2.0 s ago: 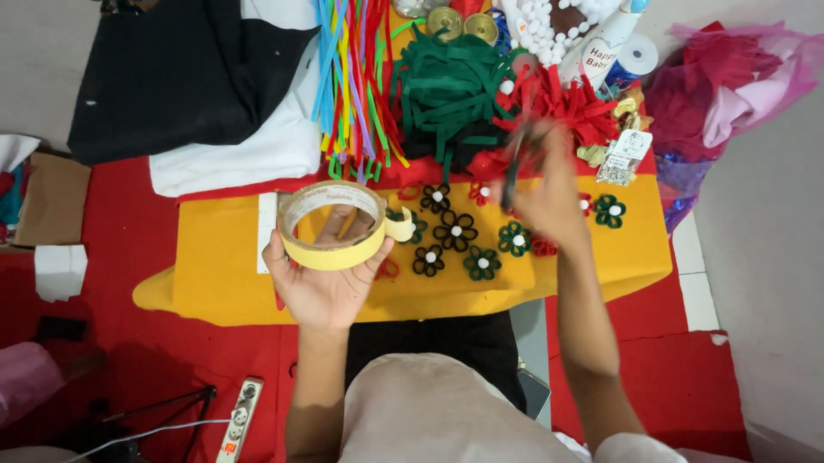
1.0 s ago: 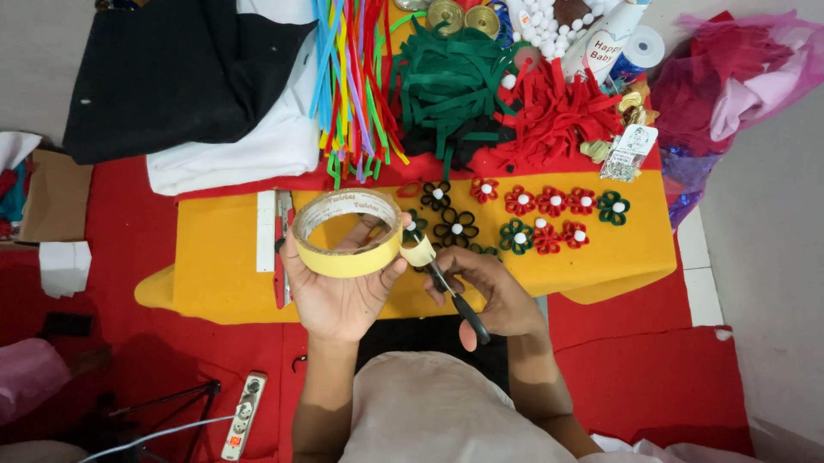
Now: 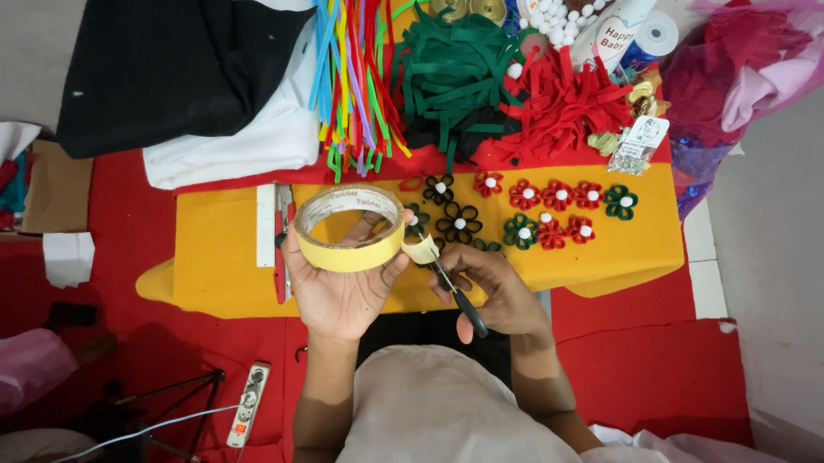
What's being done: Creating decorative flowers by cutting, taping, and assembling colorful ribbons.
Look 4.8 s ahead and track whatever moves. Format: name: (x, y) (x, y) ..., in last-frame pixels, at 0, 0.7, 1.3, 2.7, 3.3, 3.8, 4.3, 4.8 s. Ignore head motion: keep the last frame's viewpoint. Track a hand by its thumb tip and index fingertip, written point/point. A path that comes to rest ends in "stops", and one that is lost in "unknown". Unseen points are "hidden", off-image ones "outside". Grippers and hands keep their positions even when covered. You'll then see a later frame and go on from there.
yellow tape roll: (350, 228) (352, 229) (352, 232) (281, 243) stops
black-handled scissors: (449, 283) (456, 285) (455, 285) (464, 251) (464, 270) (499, 168) (512, 112) (512, 112)
small piece of yellow tape: hidden hidden (428, 254) (432, 235) (427, 263) (396, 251) (417, 247) (429, 247)
left hand: (278, 222)/(380, 203) (279, 224)/(378, 208) (283, 225)/(376, 212) (384, 255)/(369, 221) (416, 264)/(414, 261) (386, 250)/(388, 252) (402, 242)/(409, 246) (418, 243)/(421, 245)
right hand: (452, 347)/(434, 286) (450, 342)/(444, 288) (444, 331)/(452, 292) (480, 264)/(487, 244) (475, 278)/(489, 263) (521, 205)/(524, 173) (496, 150)/(487, 145) (450, 239)/(450, 233)

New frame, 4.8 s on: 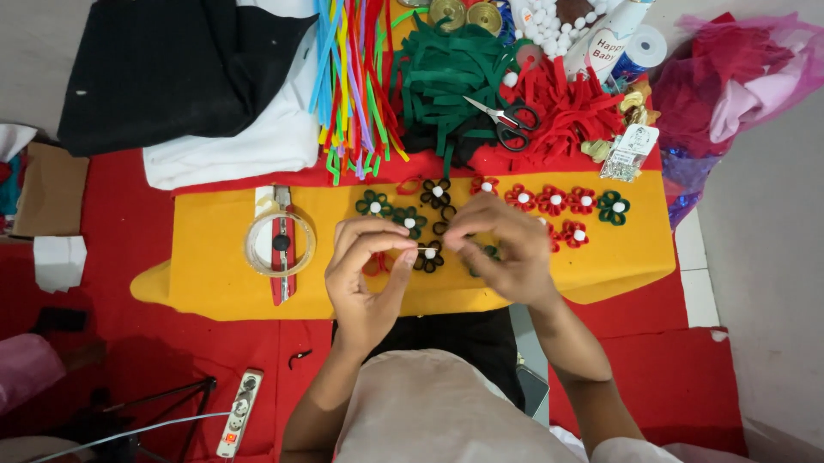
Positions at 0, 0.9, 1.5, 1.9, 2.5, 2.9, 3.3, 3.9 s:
red felt petal loop: (408, 186) (408, 186) (408, 186) (408, 186) (448, 218) (455, 231) (431, 220) (436, 237)
small piece of yellow tape: (424, 248) (427, 212) (458, 238) (498, 233) (479, 219) (478, 225) (460, 253) (446, 252)
left hand: (413, 244)/(416, 245) (418, 213)/(418, 212) (423, 223)/(421, 212) (393, 197)/(389, 181) (457, 240)/(446, 234) (451, 250)/(448, 240) (438, 234)/(439, 242) (446, 250)/(441, 250)
right hand: (445, 240)/(444, 235) (497, 217)/(499, 208) (467, 244)/(466, 247) (504, 236)/(500, 245) (454, 238)/(475, 224) (454, 243)/(478, 231) (462, 253)/(466, 255) (449, 248)/(453, 251)

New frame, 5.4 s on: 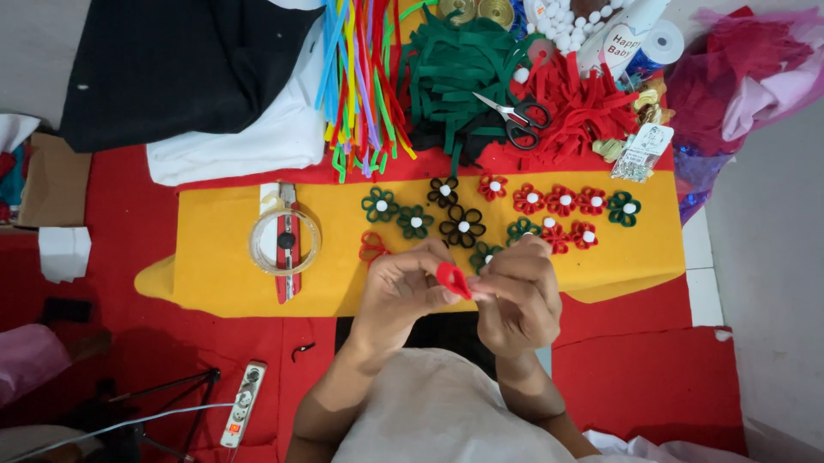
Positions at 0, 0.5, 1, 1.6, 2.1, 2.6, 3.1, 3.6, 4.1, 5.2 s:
red felt petal loop: (453, 279) (453, 290) (433, 274) (434, 263) (411, 251) (398, 245) (398, 248) stops
left hand: (468, 293)/(454, 287) (461, 309)/(456, 295) (444, 288)/(443, 286) (426, 273)/(420, 260) (374, 282)/(372, 248) (367, 262)/(367, 252) (372, 258)/(368, 251) (370, 262)/(372, 253) (375, 263)/(373, 255) (369, 250)/(374, 243)
right hand: (467, 282)/(470, 282) (457, 304)/(502, 281) (462, 263)/(435, 276) (431, 263)/(428, 256) (406, 246)/(412, 247) (401, 248)/(403, 244) (405, 248)/(410, 249) (403, 249)/(409, 255) (398, 256)/(406, 258) (394, 256)/(403, 252)

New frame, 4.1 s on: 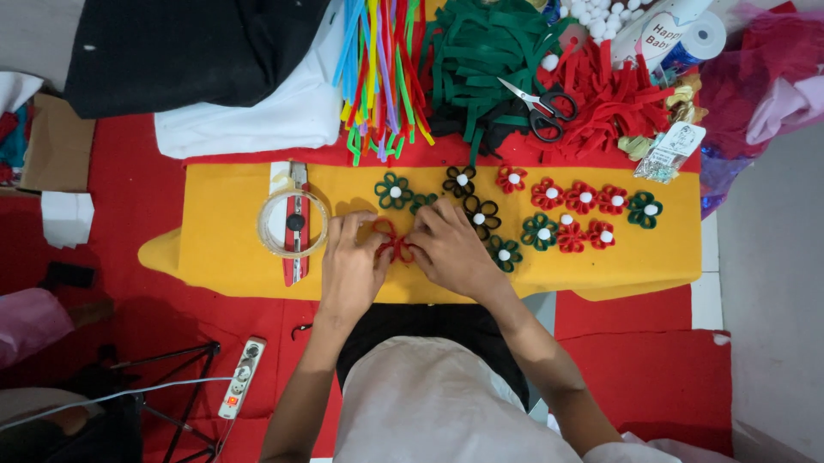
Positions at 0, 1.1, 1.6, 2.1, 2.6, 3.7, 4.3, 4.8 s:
left hand: (386, 250)/(384, 242) (381, 237)/(386, 230) (384, 247)/(386, 232) (387, 246)/(387, 235) (389, 241)/(387, 232) (380, 265)/(384, 215) (377, 267)/(379, 219) (352, 255)/(344, 254)
right hand: (410, 245)/(418, 247) (405, 245)/(416, 241) (405, 242)/(413, 242) (404, 242)/(413, 243) (404, 241)/(411, 242) (429, 237)/(436, 239) (431, 229)/(438, 228) (614, 91)/(599, 89)

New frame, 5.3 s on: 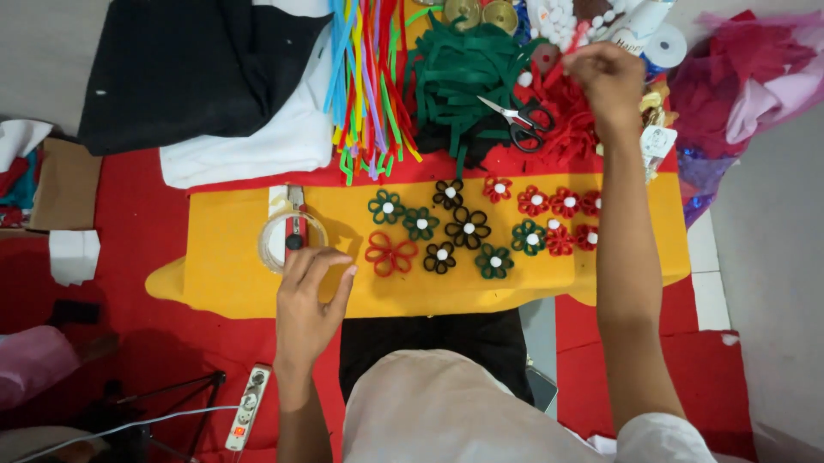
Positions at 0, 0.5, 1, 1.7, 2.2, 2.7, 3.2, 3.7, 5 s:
yellow tape roll: (292, 239) (292, 239) (292, 239) (292, 239) (292, 239) (292, 239) (292, 239) (292, 239) (386, 257)
black-handled scissors: (518, 120) (518, 120) (518, 120) (518, 120) (518, 120) (518, 120) (518, 120) (513, 118) (519, 272)
red felt strip: (570, 51) (494, 194) (471, 242) (479, 322) (471, 327) (459, 289) (439, 208) (430, 174) (433, 169)
left hand: (352, 269)/(349, 260) (470, 233)/(455, 189) (441, 255)/(437, 247) (454, 278)/(465, 276) (458, 286)/(464, 284) (447, 259)/(449, 258) (423, 212)/(424, 213) (420, 182)/(418, 183) (357, 307)/(360, 292)
right hand: (567, 60)/(566, 60) (487, 198)/(493, 188) (506, 220)/(504, 224) (478, 268)/(474, 282) (456, 279)/(461, 297) (454, 293)/(462, 240) (516, 160)/(515, 147) (522, 142)/(531, 120) (580, 293)/(509, 309)

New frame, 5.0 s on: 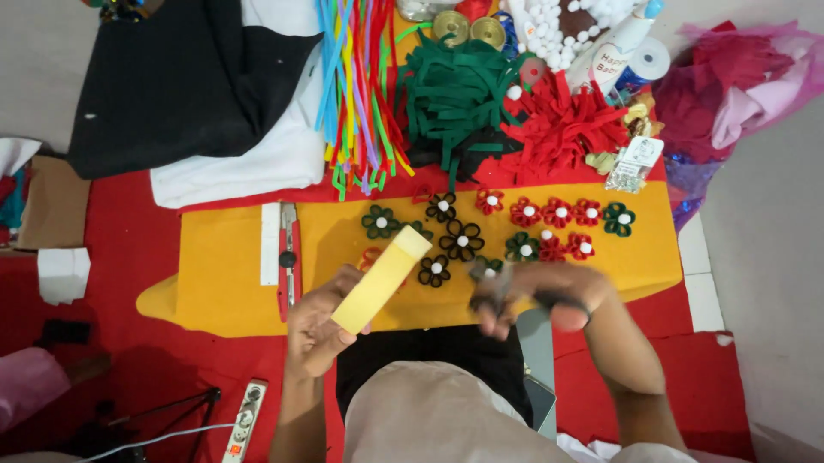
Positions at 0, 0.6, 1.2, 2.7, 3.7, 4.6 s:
yellow tape roll: (380, 282) (389, 312) (389, 313) (383, 317) (306, 257) (306, 257)
black-handled scissors: (512, 296) (489, 315) (495, 314) (499, 316) (476, 293) (509, 116)
small piece of yellow tape: hidden hidden hidden (451, 288) (434, 282) (435, 263)
left hand: (351, 334)/(354, 318) (362, 355)/(366, 345) (361, 355)/(363, 346) (356, 360)/(358, 349) (429, 296)/(420, 272) (424, 262)/(423, 264)
right hand: (574, 317)/(504, 331) (535, 329)/(475, 361) (521, 345)/(483, 345) (476, 357)/(502, 332) (478, 298)/(501, 284) (511, 138)/(521, 110)

